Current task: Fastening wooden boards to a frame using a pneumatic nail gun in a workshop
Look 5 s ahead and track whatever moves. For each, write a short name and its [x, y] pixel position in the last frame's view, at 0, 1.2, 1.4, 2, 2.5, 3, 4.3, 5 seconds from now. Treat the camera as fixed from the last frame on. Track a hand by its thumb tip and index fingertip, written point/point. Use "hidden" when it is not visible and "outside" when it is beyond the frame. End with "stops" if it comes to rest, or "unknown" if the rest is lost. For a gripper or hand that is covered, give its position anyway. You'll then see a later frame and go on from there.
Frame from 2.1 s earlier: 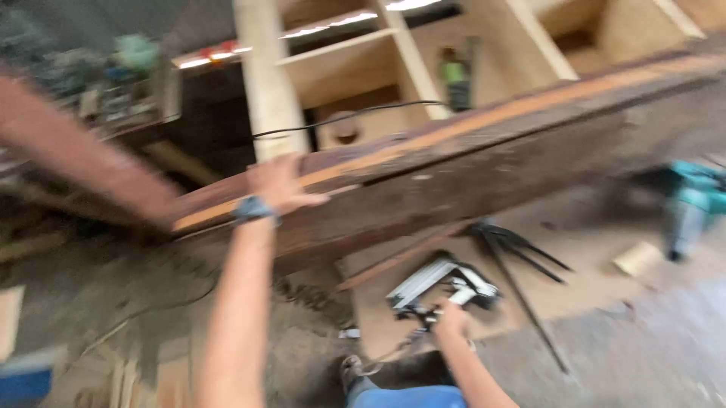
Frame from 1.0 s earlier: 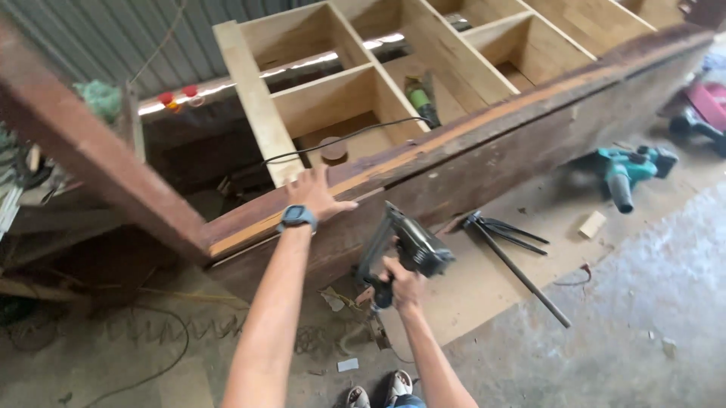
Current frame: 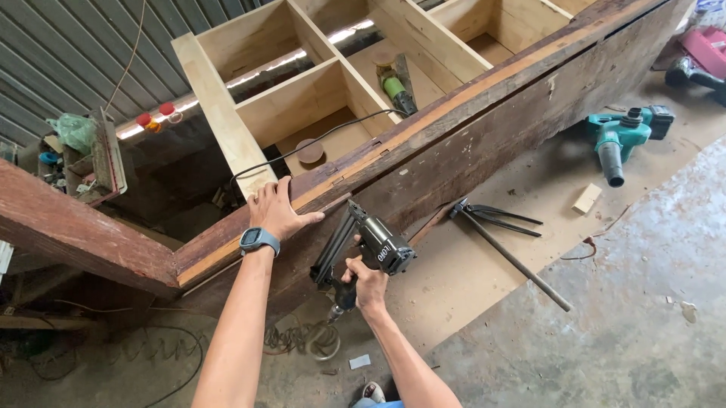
black pneumatic nail gun: [365, 249] [357, 248] [357, 249] [357, 250] [330, 289] [227, 346] [215, 347] [222, 346]
left hand: [322, 218]/[290, 179] [323, 218]/[290, 179] [324, 217]/[291, 179] [322, 219]/[291, 180] [258, 237]/[237, 219] [70, 276]/[18, 208] [93, 243]/[35, 207] [115, 223]/[48, 193]
right hand: [347, 260]/[349, 273] [337, 253]/[338, 268] [336, 254]/[338, 271] [338, 252]/[330, 270] [315, 302]/[314, 317] [212, 365]/[224, 354] [199, 363]/[204, 365] [207, 353]/[201, 368]

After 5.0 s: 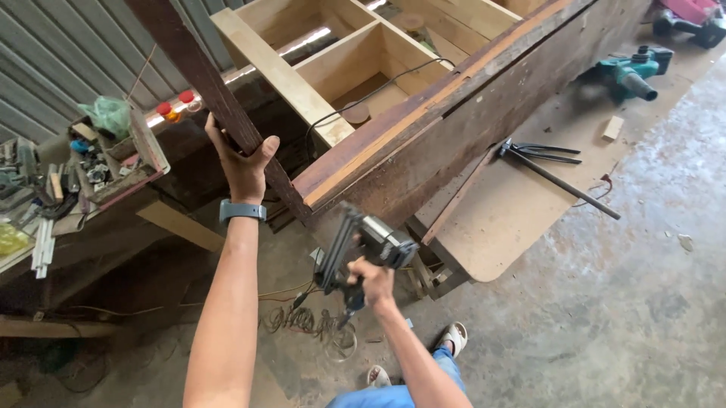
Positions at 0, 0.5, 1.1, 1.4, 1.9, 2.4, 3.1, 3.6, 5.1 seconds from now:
black pneumatic nail gun: [363, 252] [362, 242] [365, 245] [387, 234] [410, 206] [405, 210] [463, 169] [458, 166] [446, 174]
left hand: [276, 131]/[215, 106] [278, 132]/[219, 107] [272, 135]/[218, 114] [265, 137]/[209, 115] [255, 143]/[211, 117] [259, 150]/[232, 125] [247, 158]/[219, 126] [245, 159]/[231, 134] [258, 154]/[239, 132]
right hand: [349, 261]/[348, 272] [346, 259]/[353, 268] [345, 255]/[350, 271] [372, 241]/[368, 257] [395, 221]/[400, 230] [389, 221]/[389, 209] [453, 176]/[451, 159] [448, 175]/[445, 156] [435, 183]/[442, 192]

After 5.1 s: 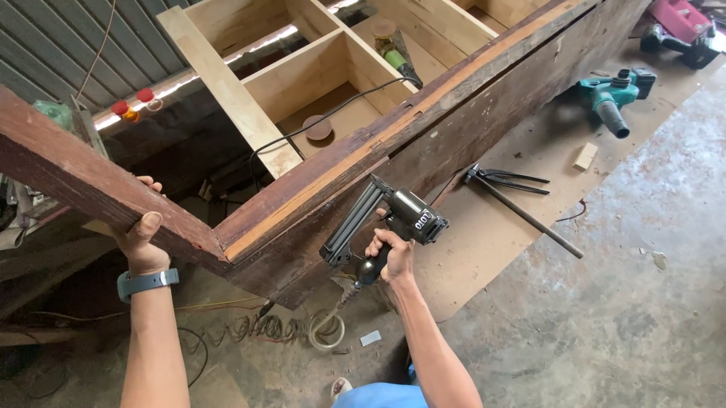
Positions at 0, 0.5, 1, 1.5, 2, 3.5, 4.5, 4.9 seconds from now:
black pneumatic nail gun: [388, 222] [375, 232] [371, 231] [368, 232] [362, 236] [357, 299] [347, 326] [296, 309]
left hand: [154, 215]/[137, 185] [155, 215]/[138, 186] [157, 216]/[140, 188] [157, 216]/[135, 185] [166, 206]/[117, 175] [308, 344]/[280, 333] [280, 400]/[300, 377] [49, 224]/outside
right hand: [377, 231]/[383, 242] [360, 244]/[366, 252] [359, 246]/[360, 220] [356, 246]/[357, 222] [348, 239]/[350, 255] [360, 307]/[366, 321] [349, 340]/[357, 352] [287, 323]/[295, 337]

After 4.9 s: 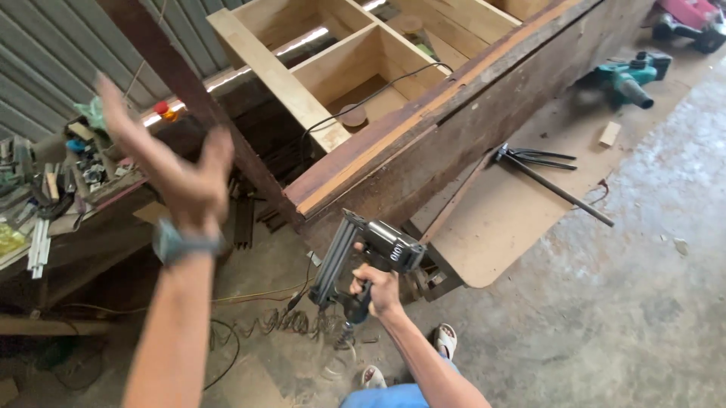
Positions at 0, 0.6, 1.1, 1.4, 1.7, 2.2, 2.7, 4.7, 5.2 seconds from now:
black pneumatic nail gun: [363, 258] [341, 262] [326, 268] [347, 269] [452, 278] [535, 230] [523, 199] [550, 194] hidden
thin reddish-brown wooden strip: [458, 199] [458, 199] [458, 199] [458, 199] [458, 199] [458, 199] [458, 199] hidden [640, 114]
left hand: [222, 132]/[105, 89] [208, 57]/[111, 13] [199, 62]/[121, 46] [201, 57]/[174, 69] [371, 172]/[373, 144] [468, 112]/[434, 78] [464, 113]/[434, 87] unknown
right hand: [355, 272]/[364, 282] [330, 276]/[329, 248] [316, 279]/[317, 262] [336, 272]/[340, 276] [437, 273]/[443, 270] [516, 235]/[520, 240] [505, 203]/[515, 211] [571, 213]/[557, 205] outside

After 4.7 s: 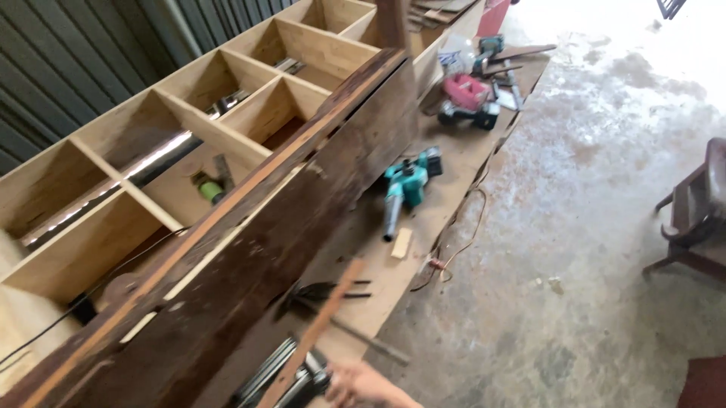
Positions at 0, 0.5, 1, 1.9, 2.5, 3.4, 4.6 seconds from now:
black pneumatic nail gun: [293, 380] hidden hidden [295, 358] stops
thin reddish-brown wooden strip: hidden [395, 240] [400, 139] [375, 89] [377, 91] [370, 96] [370, 93]
right hand: [332, 385]/[324, 372] [482, 173]/[489, 163] [474, 95]/[470, 87] [412, 57]/[413, 49] [408, 54]/[413, 50] [406, 62]/[407, 54] [400, 62]/[406, 59]

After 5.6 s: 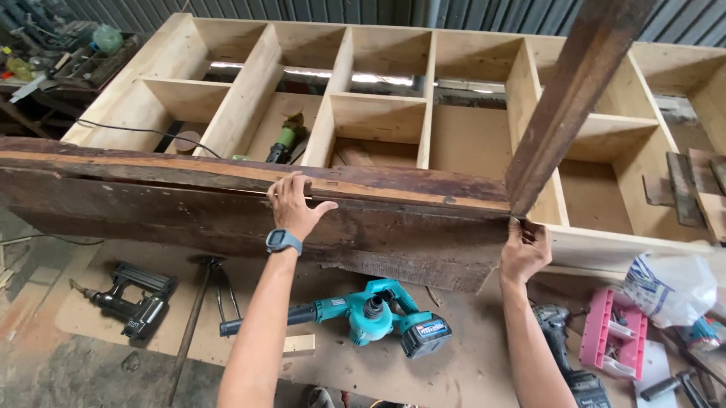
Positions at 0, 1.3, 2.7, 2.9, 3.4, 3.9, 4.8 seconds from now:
thin reddish-brown wooden strip: [403, 209] [434, 220] [397, 201] [399, 201] [401, 204] [406, 201] [412, 205]
left hand: [335, 207]/[309, 183] [450, 266]/[447, 250] [319, 199]/[314, 197] [320, 199]/[314, 196] [318, 197]/[311, 199] [328, 193]/[321, 180] [326, 194]/[333, 169]
right hand: [517, 217]/[525, 222] [424, 204]/[430, 182] [490, 216]/[477, 213] [488, 215]/[480, 214] [488, 214]/[479, 214] [492, 213]/[489, 212] [504, 215]/[506, 210]

